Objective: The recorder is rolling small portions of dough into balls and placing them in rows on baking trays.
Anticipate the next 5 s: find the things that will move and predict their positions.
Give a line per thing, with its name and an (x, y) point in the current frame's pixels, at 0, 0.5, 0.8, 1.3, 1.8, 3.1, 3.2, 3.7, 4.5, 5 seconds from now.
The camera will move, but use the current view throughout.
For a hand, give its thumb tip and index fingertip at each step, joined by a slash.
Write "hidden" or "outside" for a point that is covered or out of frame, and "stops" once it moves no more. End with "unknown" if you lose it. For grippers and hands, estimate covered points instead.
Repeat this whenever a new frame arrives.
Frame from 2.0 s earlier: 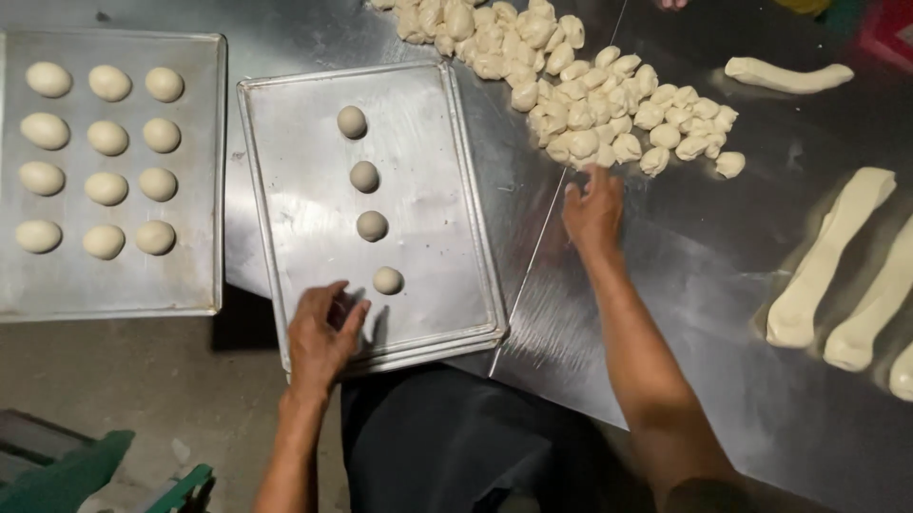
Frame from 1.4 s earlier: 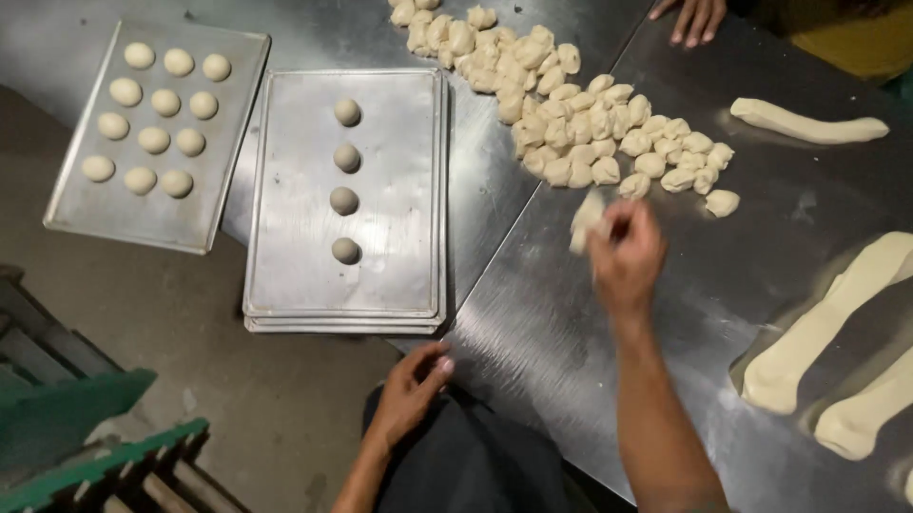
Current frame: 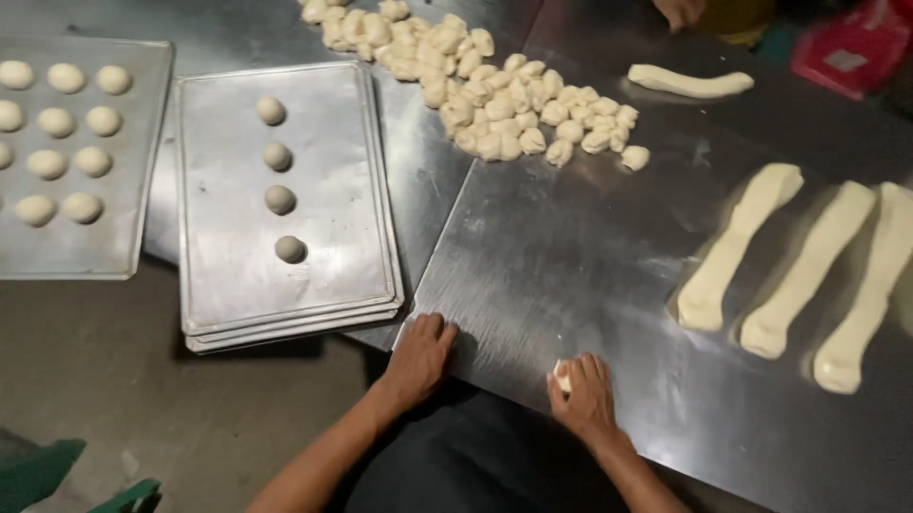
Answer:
small dough portion: (425, 346) (473, 333) (455, 299) (469, 327) (441, 356) (476, 289) (501, 287) (449, 300) (446, 302) (461, 330)
small dough portion: (564, 378) (549, 364) (592, 324) (578, 345) (498, 338) (606, 342) (599, 325) (605, 351) (599, 322) (557, 362)
left hand: (449, 344)/(450, 327) (488, 336)/(485, 323) (477, 300)/(467, 288) (491, 325)/(484, 342) (436, 351)/(447, 367) (527, 285)/(507, 274) (540, 294)/(524, 282) (479, 306)/(469, 289) (477, 296)/(466, 283) (483, 328)/(478, 312)
right hand: (552, 367)/(564, 361) (543, 352)/(553, 345) (578, 316)/(585, 306) (559, 328)/(569, 334) (478, 349)/(483, 338) (590, 324)/(603, 320) (581, 313)/(596, 313) (592, 343)/(597, 331) (586, 309)/(592, 301) (545, 347)/(550, 335)

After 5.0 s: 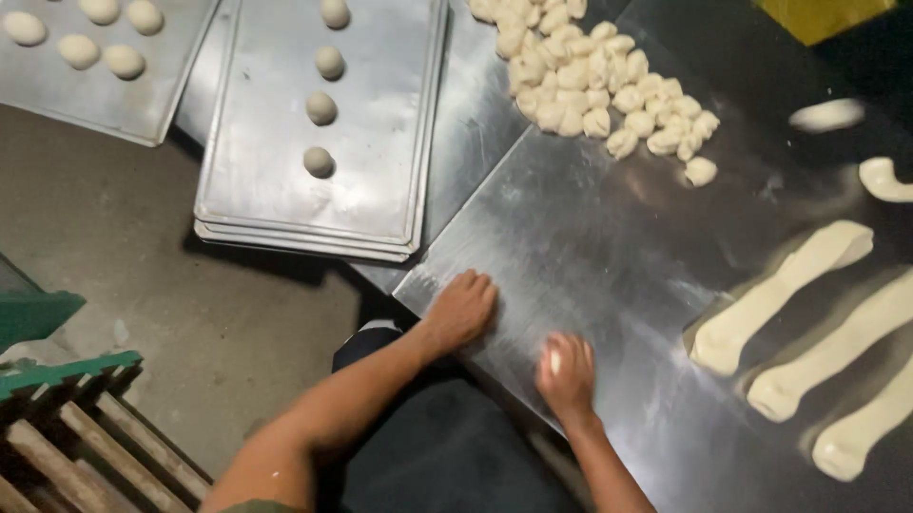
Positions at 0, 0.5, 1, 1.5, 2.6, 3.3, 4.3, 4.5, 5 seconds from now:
metal baking tray with twelve dough balls: (83, 46) (83, 46) (83, 46) (83, 46) outside outside hidden hidden hidden
stack of metal baking trays: (322, 111) (322, 111) (322, 111) (322, 111) (290, 65) outside outside stops
small dough portion: (466, 304) (480, 282) (279, 16) (283, 6) outside stops
small dough portion: (556, 362) (569, 309) (406, 109) (384, 28) outside stops
small dough portion: hidden hidden hidden hidden hidden hidden (503, 134) (503, 134) (531, 99)
left hand: (493, 305)/(493, 288) (489, 290)/(495, 277) (248, 7)/outside (259, 6)/outside outside outside outside outside (251, 61)/(273, 55)
right hand: (550, 343)/(559, 333) (572, 305)/(585, 294) (390, 107)/(403, 83) (358, 29)/(382, 0) (338, 95)/(357, 111) outside outside (357, 103)/(372, 92) (519, 112)/(538, 104)

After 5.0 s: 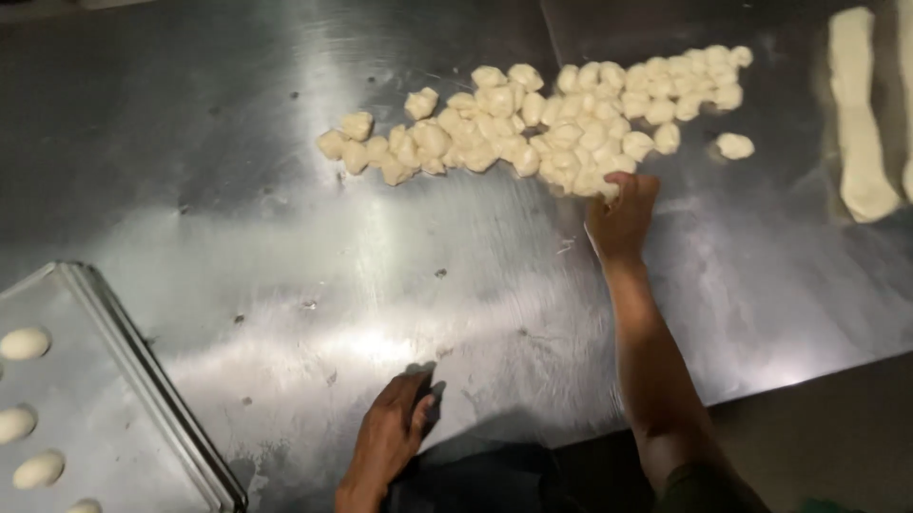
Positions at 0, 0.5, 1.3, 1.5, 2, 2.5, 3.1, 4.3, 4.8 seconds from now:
small dough portion: (605, 191) (399, 406) (347, 454) (298, 412) (363, 438) (312, 349) (299, 415) (323, 368) (292, 398)
small dough portion: (619, 185) (427, 420) (446, 438) (495, 386) (458, 429) (466, 313) (514, 360) (461, 330) (512, 311)
left hand: (428, 398)/(423, 371) (397, 395)/(397, 388) (360, 444)/(351, 434) (317, 409)/(311, 402) (373, 440)/(363, 427) (327, 349)/(316, 341) (315, 408)/(308, 403) (335, 364)/(321, 356) (303, 390)/(288, 384)
right hand: (598, 196)/(610, 176) (429, 419)/(427, 376) (438, 428)/(427, 415) (477, 383)/(474, 371) (450, 418)/(445, 405) (454, 302)/(456, 301) (498, 347)/(498, 342) (444, 330)/(444, 323) (491, 303)/(501, 312)

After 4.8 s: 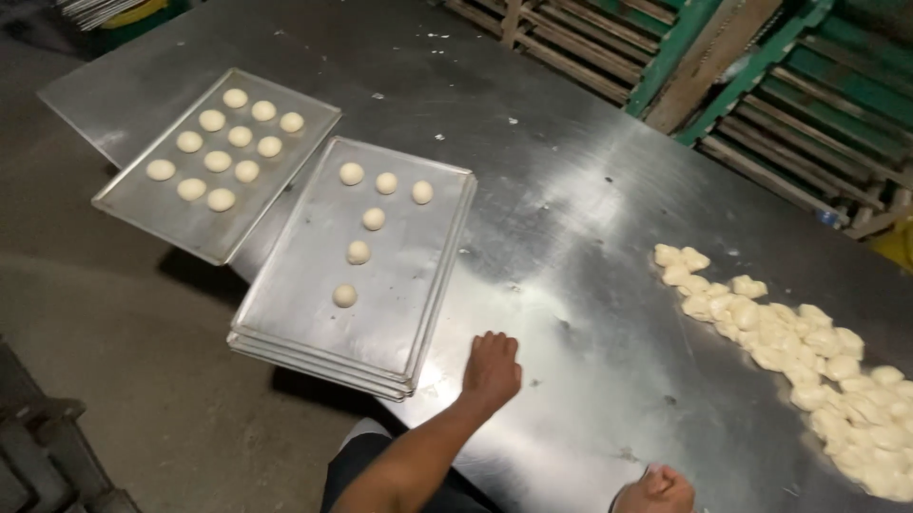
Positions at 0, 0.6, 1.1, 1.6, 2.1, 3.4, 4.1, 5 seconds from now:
small dough portion: (494, 363) (336, 224) (349, 205) (339, 215) stops
small dough portion: (659, 489) (499, 371) (406, 224) (409, 223) (410, 232) stops
small dough portion: hidden hidden hidden hidden hidden (571, 453) (534, 391) (569, 418)
small dough portion: hidden hidden hidden hidden hidden (585, 458) (649, 484) (635, 469)
left hand: (513, 367)/(511, 353) (339, 234)/(340, 209) (350, 208)/(347, 184) (305, 210)/(299, 170) (268, 337)/(271, 340) (587, 448)/(584, 442) (562, 405)/(549, 393) (586, 428)/(584, 415)
right hand: (651, 463)/(650, 479) (483, 361)/(503, 354) (391, 215)/(401, 206) (393, 226)/(421, 210) (446, 340)/(451, 338) (585, 474)/(594, 476) (625, 453)/(646, 456) (624, 455)/(636, 446)

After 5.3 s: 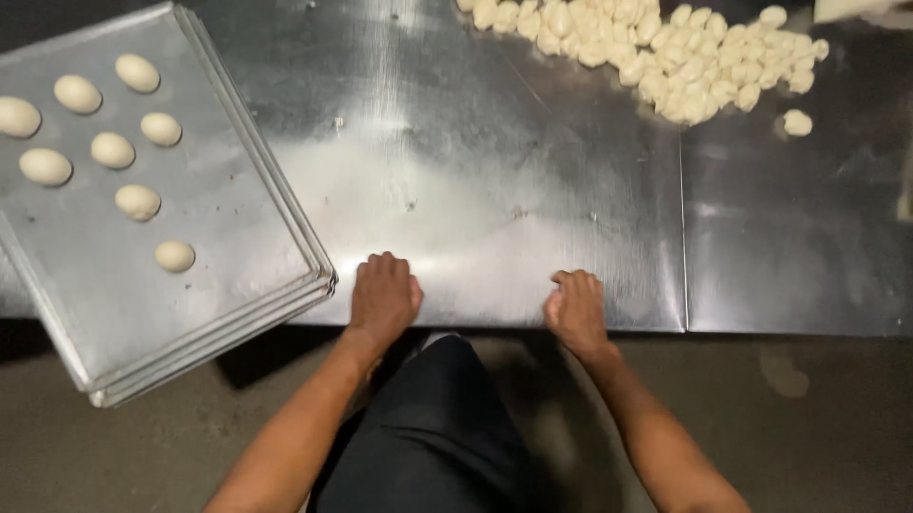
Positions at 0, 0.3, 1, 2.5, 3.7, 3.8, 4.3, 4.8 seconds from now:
small dough portion: (387, 289) (391, 177) (388, 238) (416, 251) (101, 222) (101, 227) (101, 227) (80, 212)
small dough portion: (573, 301) (583, 210) (590, 251) (599, 261) (150, 177) (154, 176) (158, 183) (167, 163)
left hand: (416, 276)/(405, 267) (415, 167)/(408, 161) (412, 226)/(409, 215) (439, 253)/(437, 237) (65, 203)/(14, 174) (43, 176)/outside (33, 205)/outside (54, 221)/(20, 188)
right hand: (553, 289)/(553, 271) (569, 198)/(576, 188) (576, 238)/(576, 232) (578, 254)/(582, 243) (141, 175)/(151, 150) (127, 148)/(142, 115) (111, 149)/(134, 119) (134, 174)/(137, 142)

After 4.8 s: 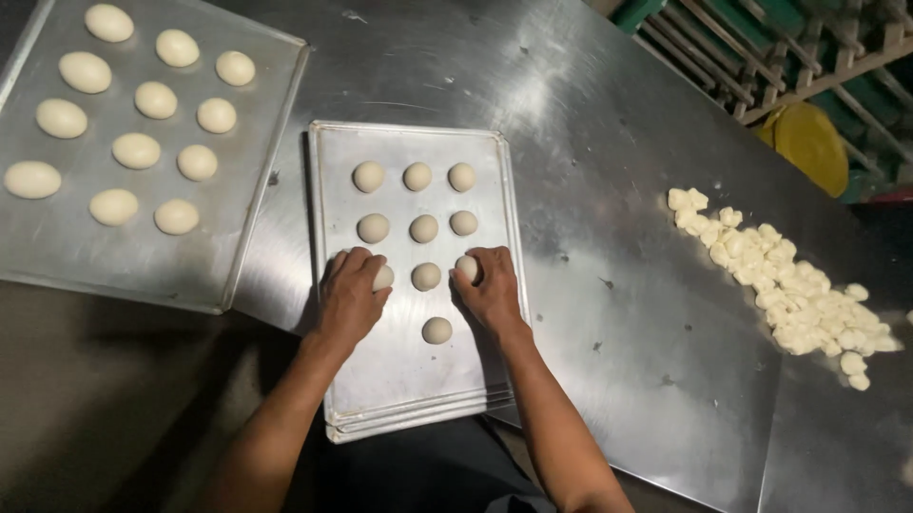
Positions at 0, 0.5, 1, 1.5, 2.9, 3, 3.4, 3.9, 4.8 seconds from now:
small dough portion: (466, 268) (478, 283) stops
small dough portion: hidden (738, 236) (738, 239) (714, 417) (729, 433) (738, 461) (677, 456) (749, 495) (713, 477)
small dough portion: hidden (753, 243) (757, 249) (778, 464) (807, 453) (791, 460) outside (788, 492) outside
left hand: (388, 293)/(385, 262) (413, 354)/(397, 336) (537, 415)/(533, 399) (661, 409)/(646, 401) (677, 409)/(678, 403) (682, 431)/(684, 423) (629, 433)/(637, 424) (690, 459)/(694, 455) (661, 455)/(668, 443)
right hand: (455, 276)/(470, 254) (614, 330)/(610, 321) (691, 234)/(704, 222) (685, 458)/(700, 448) (732, 406)/(745, 401) (714, 412)/(726, 407) (729, 472)/(734, 458) (710, 442)/(718, 432) (730, 481)/(736, 469)

